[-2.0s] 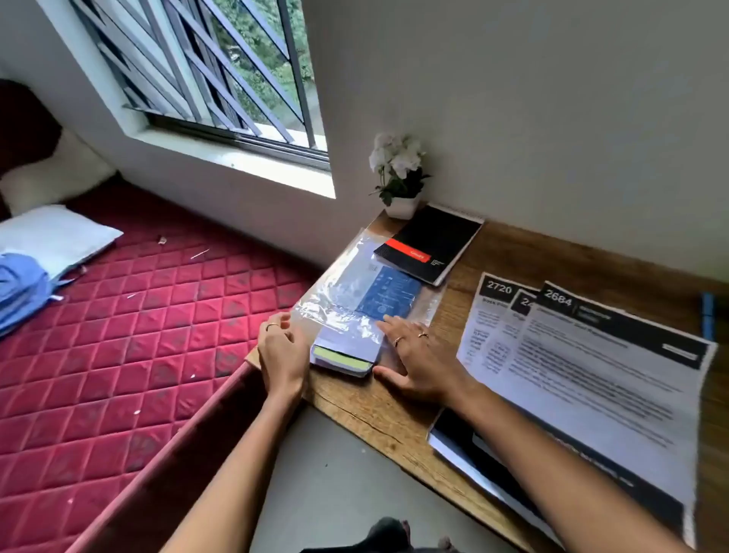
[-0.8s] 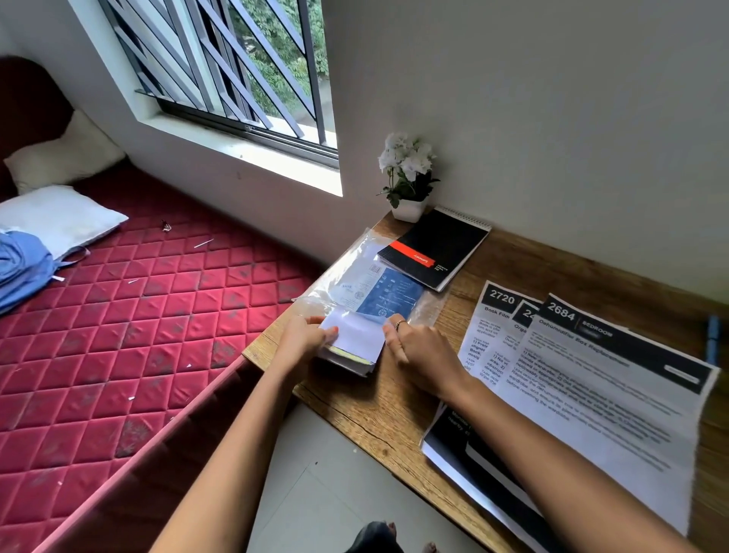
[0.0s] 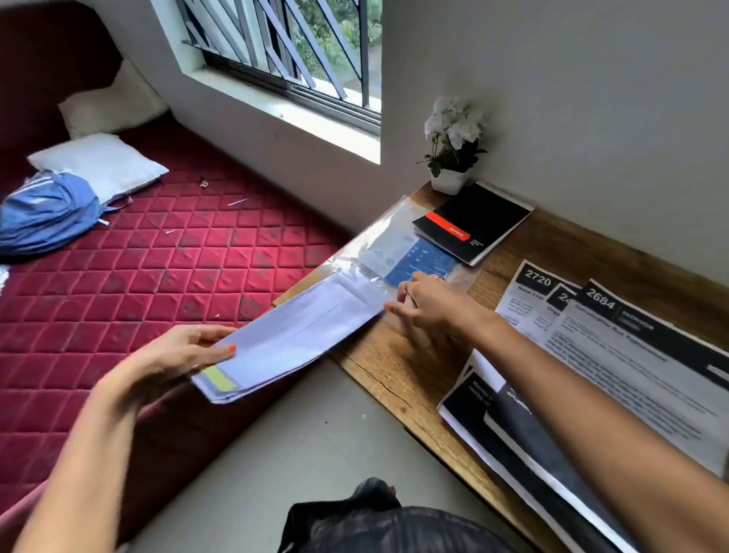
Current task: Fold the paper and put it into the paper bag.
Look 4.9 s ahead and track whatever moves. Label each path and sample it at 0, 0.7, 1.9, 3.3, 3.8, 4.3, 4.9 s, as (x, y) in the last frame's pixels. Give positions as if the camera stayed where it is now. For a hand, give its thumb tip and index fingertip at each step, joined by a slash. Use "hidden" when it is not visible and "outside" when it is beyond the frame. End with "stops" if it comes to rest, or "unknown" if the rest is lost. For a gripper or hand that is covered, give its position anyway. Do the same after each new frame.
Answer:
stack of white envelopes: (292, 336) (378, 270) (415, 278) (417, 272) stops
printed sheet numbered 2684: (621, 399) (621, 399) (621, 399) (609, 415) (633, 364) (633, 353) (611, 382)
clear plastic sleeve: (396, 253) (384, 243) stops
left hand: (252, 358)/(252, 346) (334, 292)/(344, 286) (384, 279)/(361, 283) (604, 336)/(588, 284) (621, 283)/(598, 255) (598, 246)/(599, 259) (613, 292)/(612, 291)
right hand: (385, 306)/(401, 307) (442, 253)/(422, 272) (462, 264)/(467, 265) (698, 349)/(697, 338) outside/(727, 310) outside (702, 366)/(684, 347)

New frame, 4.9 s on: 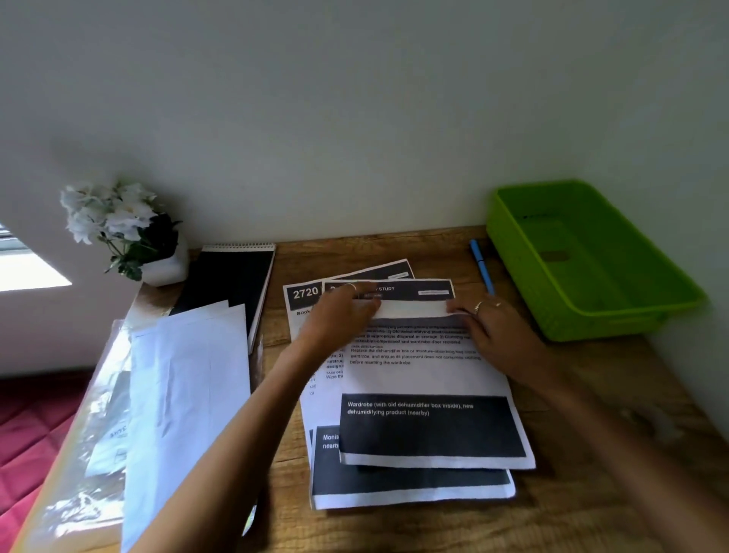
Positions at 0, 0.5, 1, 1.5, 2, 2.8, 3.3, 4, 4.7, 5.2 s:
printed sheet numbered 2684: (427, 374) (439, 393) (439, 390) (435, 382) (436, 386) (432, 392) (435, 400) (427, 394) (436, 385) (437, 389)
left hand: (378, 299)/(378, 293) (391, 344)/(394, 311) (396, 343)/(396, 314) (396, 350)/(393, 329) (395, 350)/(382, 307) (381, 340)/(379, 311) (408, 394)/(404, 357) (403, 383)/(412, 345) (405, 391)/(412, 350) (412, 395)/(410, 318)
right hand: (465, 315)/(447, 306) (456, 352)/(434, 332) (412, 353)/(406, 314) (446, 344)/(451, 313) (451, 347)/(455, 302) (461, 336)/(455, 306) (465, 359)/(450, 358) (419, 380)/(401, 342) (451, 373)/(470, 338) (456, 369)/(466, 321)

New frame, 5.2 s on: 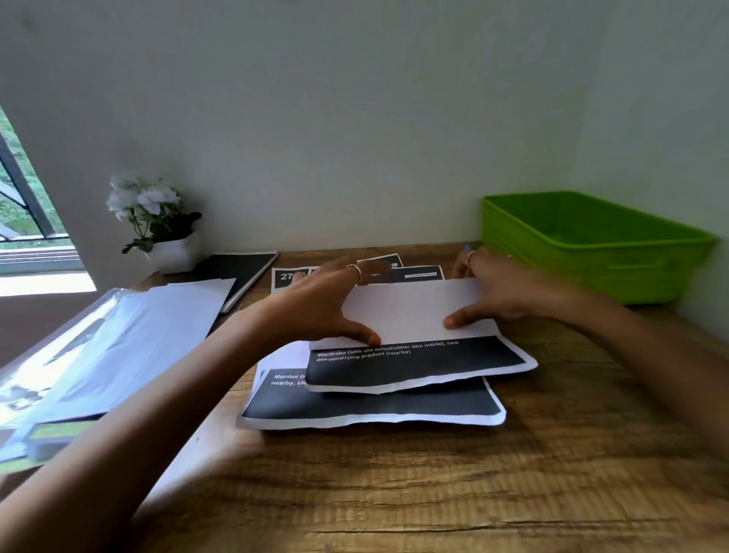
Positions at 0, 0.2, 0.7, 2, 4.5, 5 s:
printed sheet numbered 2684: (412, 331) (409, 320) (416, 352) (405, 367) hidden hidden
left hand: (384, 341)/(385, 264) (380, 312)/(379, 253) (397, 350)/(392, 333) (375, 384)/(380, 340) unknown
right hand: (439, 325)/(450, 280) (443, 302)/(448, 275) (483, 332)/(459, 337) (440, 365)/(451, 321) unknown

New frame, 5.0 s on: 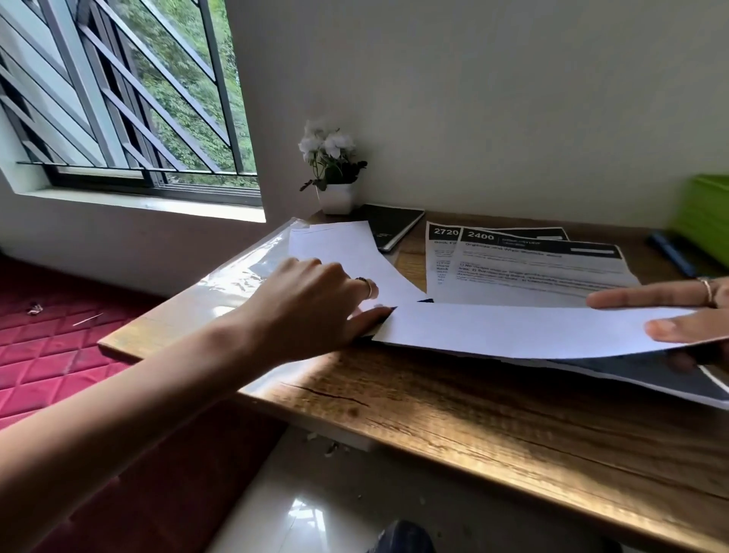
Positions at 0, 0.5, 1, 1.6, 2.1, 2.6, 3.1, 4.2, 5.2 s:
white paper envelope: hidden hidden (363, 270) (337, 248) (343, 255) (349, 257) (346, 257) (350, 258) (378, 254)
printed sheet numbered 2684: hidden hidden (555, 323) (550, 300) (548, 276) (501, 286) (476, 276) hidden hidden

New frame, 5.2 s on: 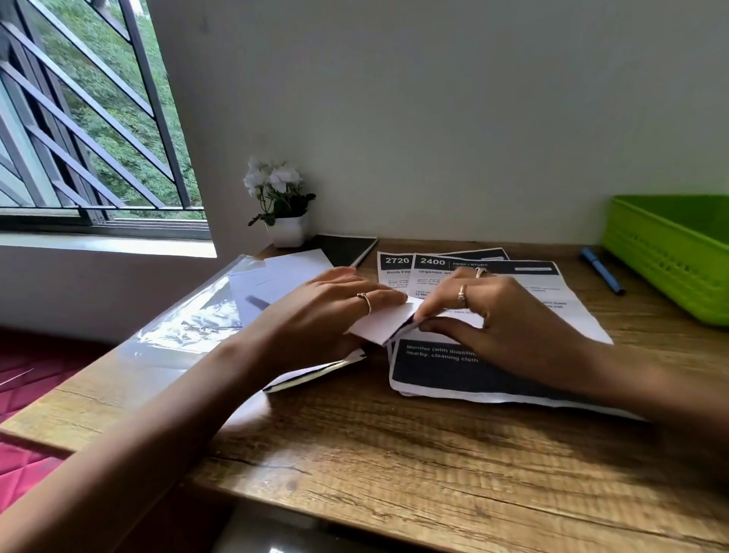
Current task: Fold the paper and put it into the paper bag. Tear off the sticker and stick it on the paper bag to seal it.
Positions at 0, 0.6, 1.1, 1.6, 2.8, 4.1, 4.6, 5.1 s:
white paper envelope: (319, 299) (329, 289) (367, 215) (472, 201) (527, 336) stops
roll of stickers: hidden hidden hidden hidden outside (633, 343) (627, 359) (641, 372)
small stamp sticker: hidden hidden hidden hidden hidden (605, 336) (598, 346) (638, 351)
left hand: (375, 327)/(400, 293) (369, 300)/(394, 277) (396, 132)/(400, 115) (436, 46)/(428, 44) (569, 370)/(510, 304) (575, 324)/(631, 308) (582, 335)/(637, 323) (585, 339)/(638, 331)
right hand: (423, 326)/(409, 313) (399, 292)/(407, 275) (448, 158)/(433, 149) (545, 282)/(521, 247) outside (628, 375)/(636, 298) unknown

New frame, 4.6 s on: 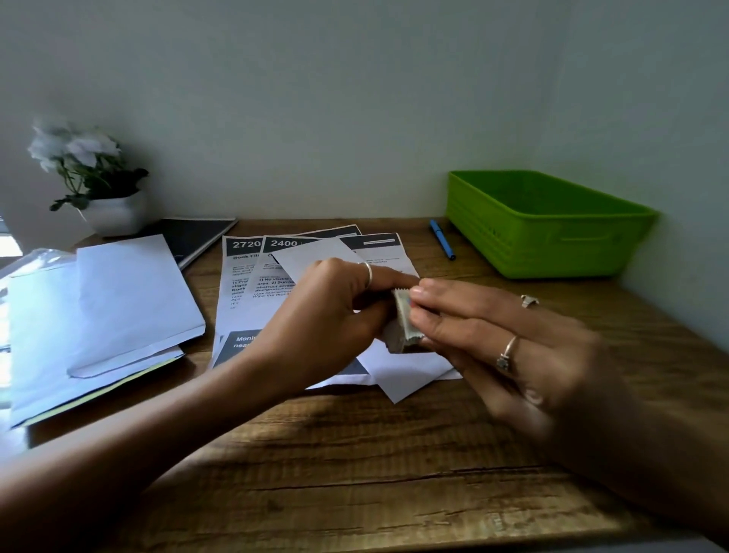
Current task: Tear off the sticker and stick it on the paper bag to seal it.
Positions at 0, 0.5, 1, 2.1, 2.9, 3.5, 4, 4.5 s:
roll of stickers: (401, 322) (411, 331) (405, 341) (487, 308) (554, 312) (554, 307) stops
small stamp sticker: (404, 310) (414, 312) (423, 290) (555, 224) (607, 256) (506, 288) (439, 328) (433, 336)
left hand: (391, 302)/(432, 285) (393, 306)/(433, 292) (387, 319)/(422, 312) (471, 286)/(501, 276) (557, 286)/(543, 293) (412, 286)/(418, 282) (410, 338)/(424, 297) (408, 344)/(443, 326)

